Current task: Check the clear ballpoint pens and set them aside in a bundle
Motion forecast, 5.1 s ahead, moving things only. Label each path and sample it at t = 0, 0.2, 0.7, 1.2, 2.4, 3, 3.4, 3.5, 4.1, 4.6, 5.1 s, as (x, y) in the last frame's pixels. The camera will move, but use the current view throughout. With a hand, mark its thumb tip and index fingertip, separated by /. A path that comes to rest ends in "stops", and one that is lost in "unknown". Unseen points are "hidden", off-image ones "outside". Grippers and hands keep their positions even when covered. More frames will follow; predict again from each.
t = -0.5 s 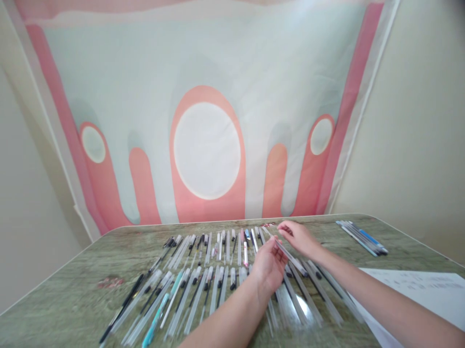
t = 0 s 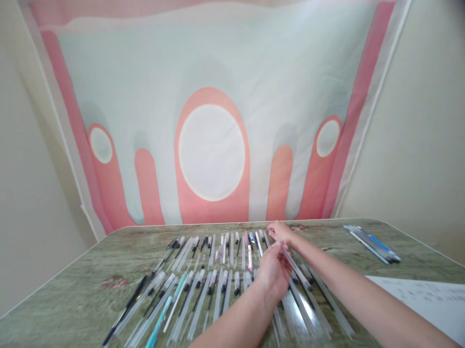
clear ballpoint pen: (294, 266) (299, 271) hidden hidden hidden (261, 254) (257, 263) (259, 261) (268, 256) (327, 231) (371, 238)
translucent pen cap: hidden (280, 235) (294, 231) (297, 234) (285, 244) (254, 232) (250, 236) (251, 235) (253, 231) (295, 211) (350, 227)
left hand: (281, 244)/(283, 243) (282, 244)/(285, 244) (297, 247)/(300, 248) (296, 244)/(299, 249) (277, 233)/(299, 257) (255, 224)/(260, 244) (250, 226)/(256, 243) (251, 226)/(256, 244) (248, 222)/(260, 239) (306, 258)/(298, 244) (346, 316)/(341, 307)
right hand: (271, 234)/(268, 233) (280, 240)/(276, 236) (296, 227)/(291, 226) (298, 226)/(294, 226) (290, 241)/(289, 252) (281, 247)/(280, 265) (277, 282)/(284, 291) (278, 282)/(285, 291) (279, 270)/(286, 279) (321, 241)/(324, 247) (370, 249)/(368, 246)

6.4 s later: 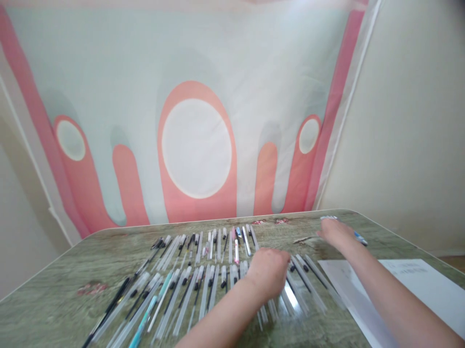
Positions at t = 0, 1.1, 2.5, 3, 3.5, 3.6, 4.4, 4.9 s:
clear pen barrel: (255, 238) (267, 238) (267, 233) (277, 233) (303, 222) (303, 222) (295, 224) (296, 221)
thin black ink refill: hidden hidden (251, 237) (246, 227) (268, 243) (269, 243) stops
left hand: (289, 264)/(289, 272) (242, 228)/(241, 232) (266, 233)/(264, 236) (245, 220)/(245, 223) (272, 244)/(275, 243) (273, 244)/(276, 243) (273, 239)/(277, 246) (266, 230)/(275, 243)
right hand: (316, 232)/(320, 232) (270, 237)/(268, 230) (272, 243)/(267, 240) (278, 234)/(272, 235) (297, 221)/(294, 223) (296, 221)/(293, 224) (291, 224)/(287, 229) (289, 226)/(286, 230)

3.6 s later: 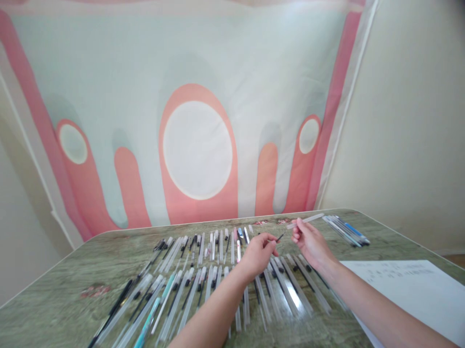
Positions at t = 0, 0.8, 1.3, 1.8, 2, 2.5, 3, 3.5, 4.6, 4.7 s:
clear pen barrel: (306, 221) (298, 223) (299, 220) (279, 231) (266, 228) (256, 231) (250, 230) (235, 221) (250, 227) (251, 226)
left hand: (275, 243)/(279, 242) (276, 238)/(280, 245) (269, 230)/(278, 243) (272, 231)/(283, 249) (264, 230)/(272, 236) (261, 233)/(262, 230) (255, 229)/(255, 225) (241, 220)/(241, 217) (259, 226)/(260, 225) (261, 226)/(261, 225)
right hand: (299, 221)/(295, 223) (293, 224)/(290, 229) (291, 225)/(288, 230) (278, 235)/(275, 244) (278, 236)/(278, 239) (269, 253)/(268, 250) (275, 242)/(281, 245) (263, 237)/(258, 235) (274, 227)/(269, 226) (274, 228)/(266, 226)

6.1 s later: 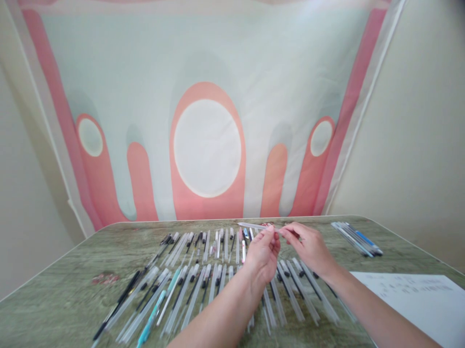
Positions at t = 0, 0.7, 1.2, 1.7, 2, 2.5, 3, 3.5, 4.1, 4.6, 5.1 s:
clear pen barrel: (258, 227) (257, 229) (257, 229) (258, 230) (258, 230) (258, 230) (258, 230) (258, 228) (291, 236) (327, 217) (386, 268)
small black pen end plug: (280, 231) (279, 233) (278, 233) (278, 234) (279, 234) (280, 234) (279, 234) (280, 232) (304, 248) (345, 208) (415, 267)
left hand: (273, 228)/(272, 230) (272, 228)/(272, 232) (271, 230)/(271, 232) (272, 231)/(272, 232) (273, 230)/(272, 231) (275, 231)/(275, 233) (275, 230)/(274, 233) (277, 231)/(275, 232) (299, 242)/(302, 241) (379, 346)/(382, 324) outside
right hand: (285, 232)/(282, 236) (282, 234)/(283, 243) (281, 234)/(282, 243) (281, 235)/(282, 243) (283, 234)/(284, 246) (284, 231)/(285, 244) (282, 231)/(283, 245) (282, 232)/(283, 245) (283, 242)/(276, 229) (316, 221)/(312, 226) (361, 265)/(363, 270)

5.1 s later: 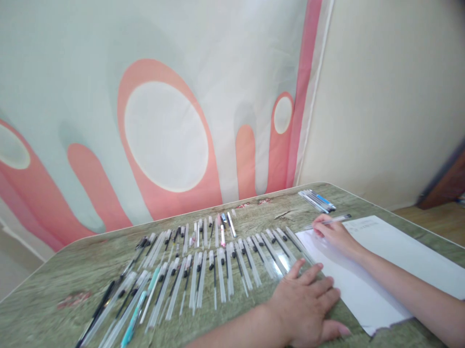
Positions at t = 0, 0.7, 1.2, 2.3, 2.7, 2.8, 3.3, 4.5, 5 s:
clear pen barrel: (331, 221) (328, 221) (329, 222) (314, 209) (244, 201) (238, 205) (237, 215) (232, 213) (243, 204)
small black pen end plug: (349, 216) (344, 215) (345, 215) (334, 210) (253, 206) (244, 213) (242, 221) (238, 219) (256, 206)
right hand: (314, 224)/(316, 227) (312, 225)/(316, 230) (312, 225)/(318, 231) (297, 209)/(290, 209) (236, 202)/(231, 201) (232, 207)/(228, 204) (236, 218)/(229, 214) (231, 217)/(227, 213) (234, 207)/(234, 203)

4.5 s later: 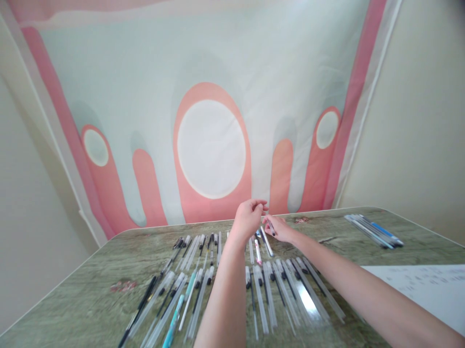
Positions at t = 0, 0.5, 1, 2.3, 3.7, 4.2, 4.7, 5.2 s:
clear pen barrel: (270, 226) (290, 219) (329, 224) (341, 223) (355, 234) stops
small black pen end plug: (276, 234) (306, 223) (352, 229) (372, 231) (402, 258) (403, 255) stops
left hand: (262, 207)/(267, 203) (270, 215)/(274, 211) (305, 220)/(309, 220) (307, 215)/(305, 217) stops
right hand: (268, 231)/(264, 225) (280, 221)/(278, 216) (308, 220)/(306, 217) (321, 215)/(318, 213) (331, 221)/(318, 213) stops

